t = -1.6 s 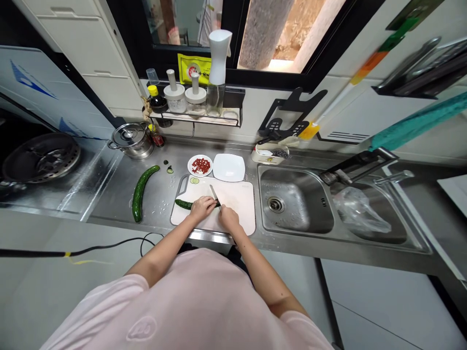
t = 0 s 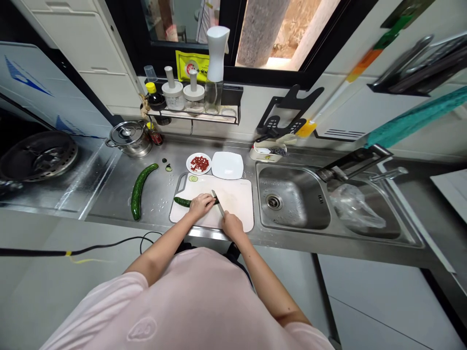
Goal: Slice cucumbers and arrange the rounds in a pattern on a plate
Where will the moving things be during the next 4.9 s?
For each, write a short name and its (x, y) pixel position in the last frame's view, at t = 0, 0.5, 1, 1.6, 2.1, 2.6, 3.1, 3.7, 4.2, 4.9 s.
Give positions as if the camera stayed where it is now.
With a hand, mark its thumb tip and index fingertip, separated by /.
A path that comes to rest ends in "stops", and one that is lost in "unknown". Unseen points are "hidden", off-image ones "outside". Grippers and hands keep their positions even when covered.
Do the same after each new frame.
kitchen knife with black handle: (220, 208) (221, 209) (229, 210) (231, 209) (232, 210) (236, 208) (235, 208) (234, 208) (234, 206) (231, 201)
thin cucumber slice: hidden hidden hidden (216, 196) (206, 189) (197, 179) stops
left hand: (214, 201)/(216, 201) (214, 202)/(216, 200) (210, 197)/(211, 196) (215, 197)/(215, 193) (205, 189)/(205, 188) (195, 180)/(195, 177) (196, 182)/(196, 178) (197, 182)/(196, 177) (203, 191)/(203, 189) (208, 199)/(209, 197)
right hand: (227, 219)/(225, 218) (227, 219)/(226, 219) (231, 213)/(231, 211) (231, 214)/(232, 202) (236, 217)/(237, 207) (241, 217)/(241, 208) (240, 217)/(240, 208) (240, 218)/(240, 208) (239, 213)/(239, 206) (232, 206)/(230, 209)

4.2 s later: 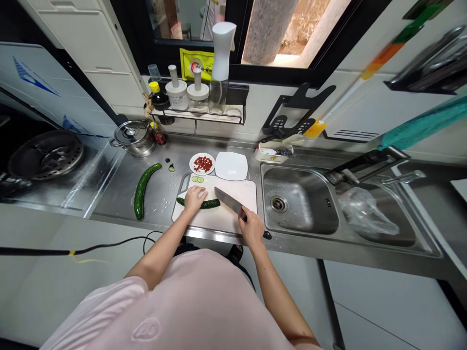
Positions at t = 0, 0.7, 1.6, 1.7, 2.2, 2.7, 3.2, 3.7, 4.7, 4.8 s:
kitchen knife with black handle: (237, 208) (235, 203) (225, 206) (225, 206) (224, 207) (227, 213) (224, 209) (222, 204) (220, 201) (220, 200)
left hand: (206, 192)/(206, 190) (211, 201)/(212, 199) (216, 204)/(219, 201) stops
right hand: (242, 216)/(242, 208) (235, 209)/(234, 212) (230, 215)/(229, 214) (230, 215)/(229, 215) (230, 218)/(229, 217) (233, 225)/(231, 224) (230, 219)/(228, 218) (227, 213)/(226, 212) (224, 210)/(223, 209) (224, 210)/(223, 208)

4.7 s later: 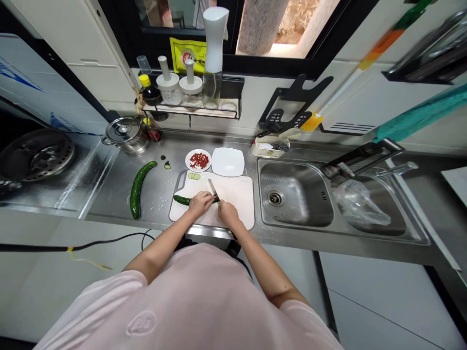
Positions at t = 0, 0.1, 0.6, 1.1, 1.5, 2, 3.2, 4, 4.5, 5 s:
kitchen knife with black handle: (217, 197) (216, 196) (220, 206) (219, 203) (217, 201) (217, 200) (216, 198) (217, 200) (217, 200) (219, 205)
right hand: (221, 207)/(220, 205) (220, 206)/(220, 204) (225, 217)/(225, 216) (224, 213)/(222, 212) (222, 210)/(221, 209) (222, 210)/(221, 209) (221, 208)/(220, 207) (222, 209)/(221, 209) (223, 211)/(222, 211) (224, 215)/(223, 214)

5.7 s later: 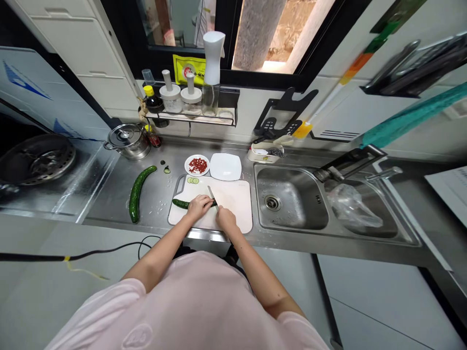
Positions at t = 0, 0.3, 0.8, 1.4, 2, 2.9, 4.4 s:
kitchen knife with black handle: (215, 202) (218, 210) (217, 205) (216, 205) (220, 213) (231, 205) (232, 210)
thin cucumber slice: hidden hidden hidden hidden hidden (222, 198) (198, 180)
left hand: (212, 203)/(214, 202) (212, 203)/(214, 201) (212, 203)/(214, 202) (212, 203)/(214, 202) (212, 202)/(214, 202) (200, 191)/(201, 188) (196, 182)/(196, 180)
right hand: (221, 213)/(219, 212) (224, 220)/(223, 220) (222, 215)/(220, 214) (223, 215)/(221, 214) (226, 224)/(225, 223) (234, 215)/(234, 205) (238, 219)/(238, 210)

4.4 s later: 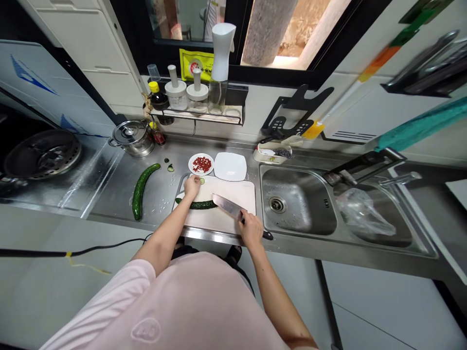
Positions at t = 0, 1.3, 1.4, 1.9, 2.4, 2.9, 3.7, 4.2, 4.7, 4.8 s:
kitchen knife with black handle: (236, 211) (238, 210) (238, 209) (236, 206) (229, 207) (224, 208) (224, 211) (225, 214) (222, 208) (221, 207)
left hand: (199, 182)/(199, 179) (203, 186)/(205, 184) (205, 189)/(206, 187) (208, 200)/(209, 198) (213, 203)/(215, 201) stops
right hand: (242, 221)/(242, 211) (244, 218)/(243, 211) (243, 217)/(242, 211) (238, 214)/(237, 212) (231, 213)/(232, 216) (228, 217)/(228, 217) (229, 222)/(228, 222) (230, 224)/(229, 224) (227, 217)/(225, 217) (226, 216)/(225, 216)

